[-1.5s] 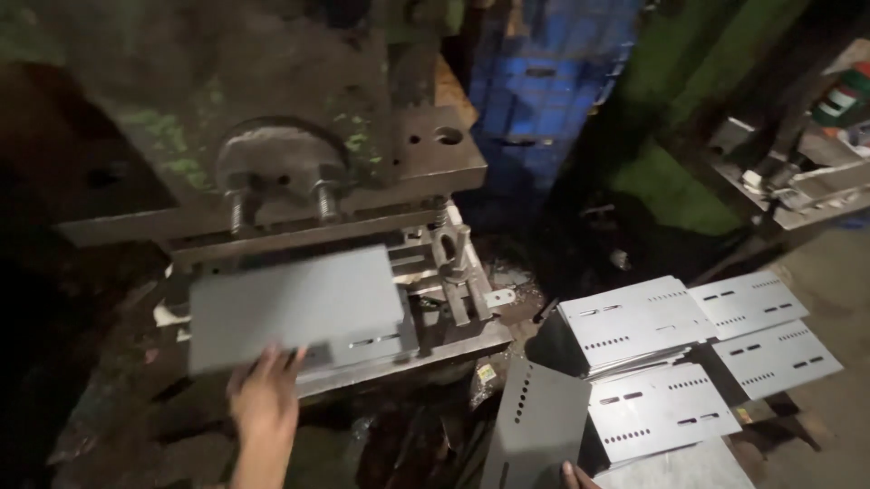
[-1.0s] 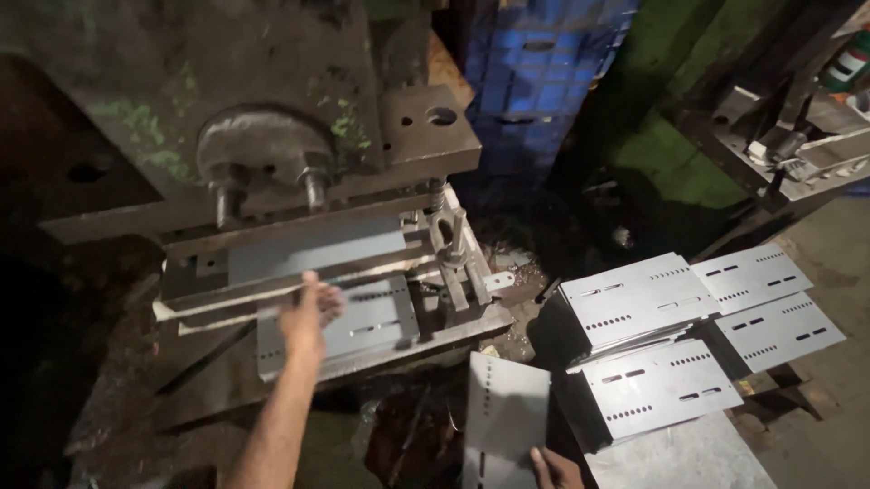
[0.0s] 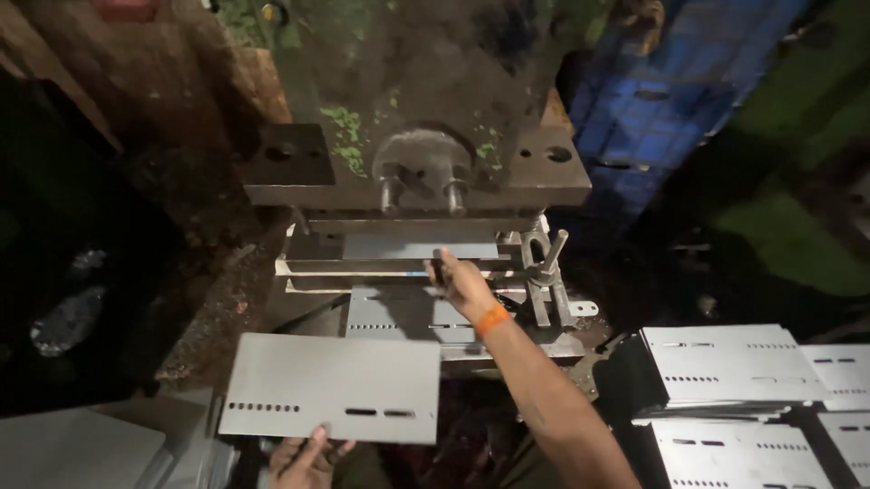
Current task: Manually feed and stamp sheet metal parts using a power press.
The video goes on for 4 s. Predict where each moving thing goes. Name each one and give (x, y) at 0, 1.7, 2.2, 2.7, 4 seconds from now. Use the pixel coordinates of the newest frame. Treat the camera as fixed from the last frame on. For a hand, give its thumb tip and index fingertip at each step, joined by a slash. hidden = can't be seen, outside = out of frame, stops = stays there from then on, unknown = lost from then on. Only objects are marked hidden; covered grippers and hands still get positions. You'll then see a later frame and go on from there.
grey sheet metal plate: (419, 249) hidden hidden (326, 413) (423, 247)
punched sheet metal plate: (332, 388) (440, 255) (430, 253) (424, 316) (424, 316)
right hand: (443, 254)/(433, 265) (481, 402)/(478, 409) (446, 264)/(440, 269) (458, 363)/(454, 391) (496, 385)/(498, 397)

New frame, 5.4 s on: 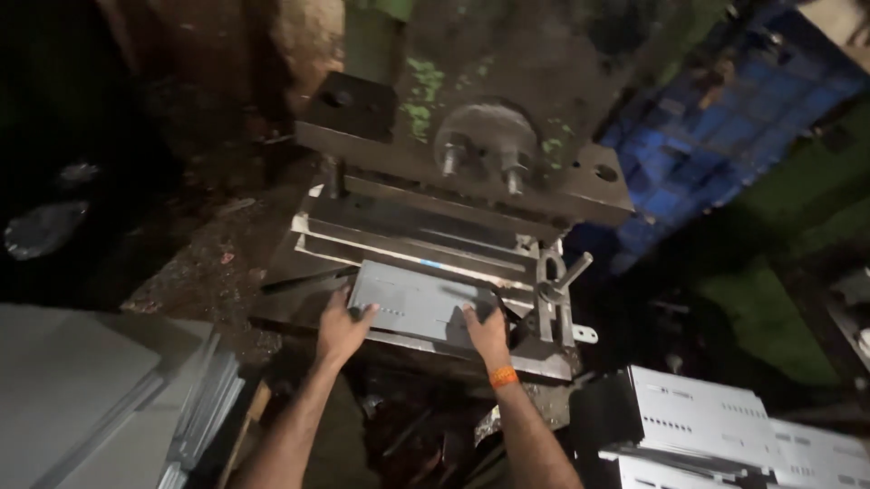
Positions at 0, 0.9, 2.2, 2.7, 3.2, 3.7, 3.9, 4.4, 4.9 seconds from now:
stack of punched metal plates: (421, 304) (414, 339) (421, 302) (408, 360) outside outside outside (672, 481) (692, 465)
left hand: (375, 306)/(348, 290) (377, 343)/(363, 353) (379, 307)/(361, 274) (340, 361)/(321, 334) outside outside outside (602, 470)/(563, 457) (649, 474)/(603, 456)
right hand: (464, 306)/(489, 293) (459, 315)/(478, 287) (462, 319)/(478, 303) (482, 397)/(504, 371) outside outside outside outside (765, 478)/(754, 487)

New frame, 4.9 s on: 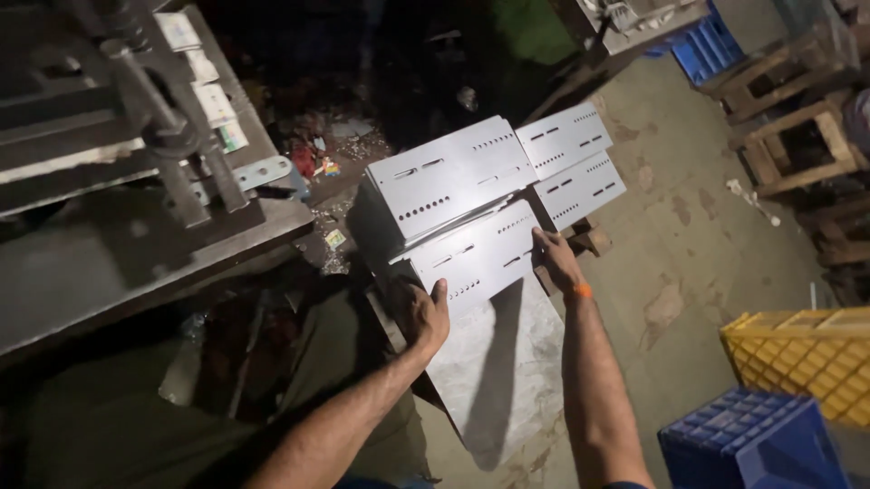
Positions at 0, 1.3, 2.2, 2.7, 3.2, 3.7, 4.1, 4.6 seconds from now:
stack of punched metal plates: (473, 258) (480, 293) stops
left hand: (443, 283)/(406, 283) (250, 386)/(244, 384) (249, 394)/(244, 394) outside/(93, 467) outside outside outside outside
right hand: (534, 231)/(531, 238) (436, 270)/(445, 247) (336, 379)/(341, 354) (279, 350)/(281, 330) (275, 344)/(280, 327) (270, 352)/(278, 331) (282, 354)/(288, 329) (303, 360)/(315, 337)

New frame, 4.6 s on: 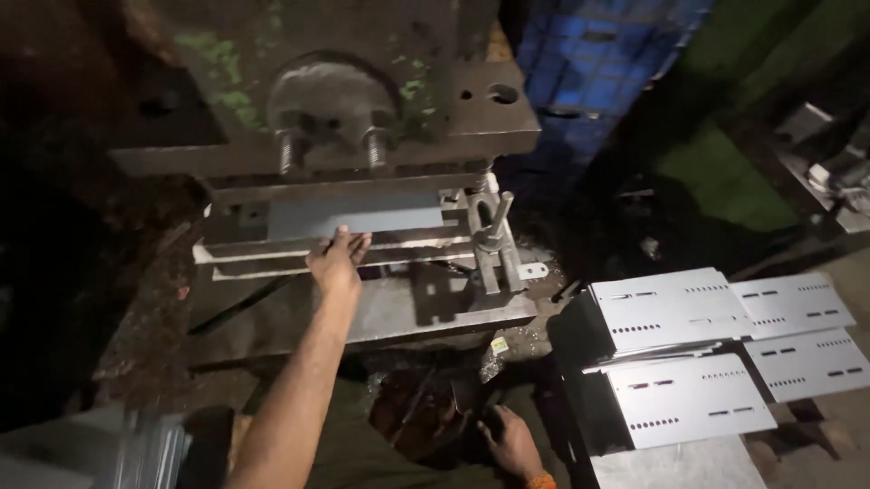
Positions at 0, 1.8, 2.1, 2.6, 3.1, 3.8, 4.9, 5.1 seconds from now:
grey sheet metal plate: (356, 216) (360, 211) (448, 348) (569, 454) (464, 434) (276, 335) (359, 218) (359, 218)
grey sheet metal plate: hidden hidden (278, 316) (353, 217) (351, 220) (381, 216) (471, 432) (417, 427)
right hand: (483, 422)/(495, 404) (384, 218)/(380, 225) (474, 365)/(474, 373) (576, 485)/(587, 470) (494, 452)/(502, 448) (412, 236)/(407, 246) (511, 442)/(512, 429) (458, 399)/(460, 398)

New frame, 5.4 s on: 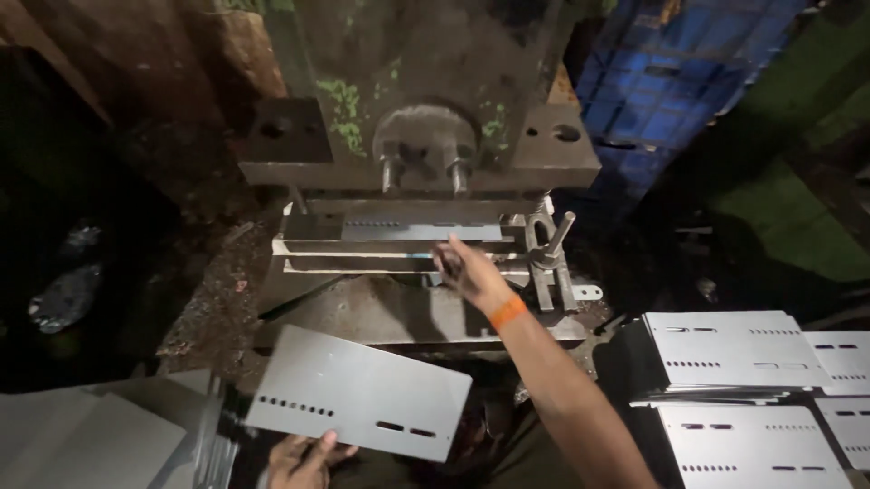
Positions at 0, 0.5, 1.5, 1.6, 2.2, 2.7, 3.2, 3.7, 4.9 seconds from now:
grey sheet metal plate: (421, 231) (426, 302) (425, 310) (425, 310) (425, 310) (425, 310) hidden hidden hidden
grey sheet metal plate: (360, 393) (295, 405) (426, 232) (426, 230) (426, 230) (416, 219) (415, 310) stops
grey sheet metal plate: hidden hidden hidden hidden (100, 459) (100, 459) (100, 459) (100, 459) outside
left hand: (332, 433)/(331, 413) (267, 464)/(276, 437) (416, 256)/(417, 267) (433, 290)/(435, 303) (368, 407)/(381, 402) (378, 404)/(383, 402) (385, 412)/(377, 404) (378, 347)/(347, 312) outside/(33, 482)
right hand: (454, 241)/(444, 250) (448, 323)/(442, 332) (559, 430)/(557, 449) (559, 429)/(558, 450) (498, 360)/(497, 373) (434, 231)/(427, 238) (438, 337)/(438, 351) (463, 354)/(495, 331) (499, 402)/(506, 386)

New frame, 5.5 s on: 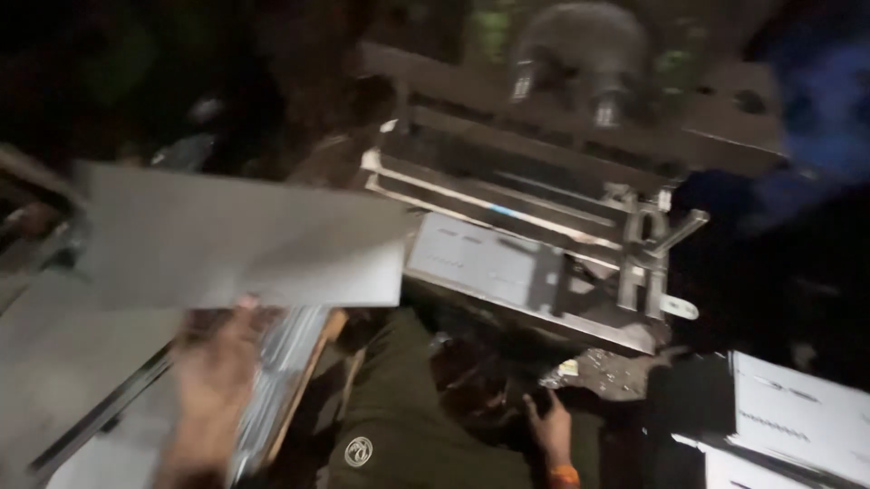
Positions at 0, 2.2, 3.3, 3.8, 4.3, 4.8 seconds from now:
grey sheet metal plate: (245, 242) (524, 188) (555, 468) (460, 393) (350, 316) (466, 200)
grey sheet metal plate: hidden (166, 311) (555, 212) (555, 212) (528, 211) (561, 401)
left hand: (238, 311)/(221, 280) (126, 382)/(117, 361) (514, 242)/(508, 252) unknown
right hand: (526, 395)/(544, 384) (540, 204)/(531, 207) outside (518, 450)/(534, 469) (529, 215)/(512, 225) (563, 457)/(572, 441)

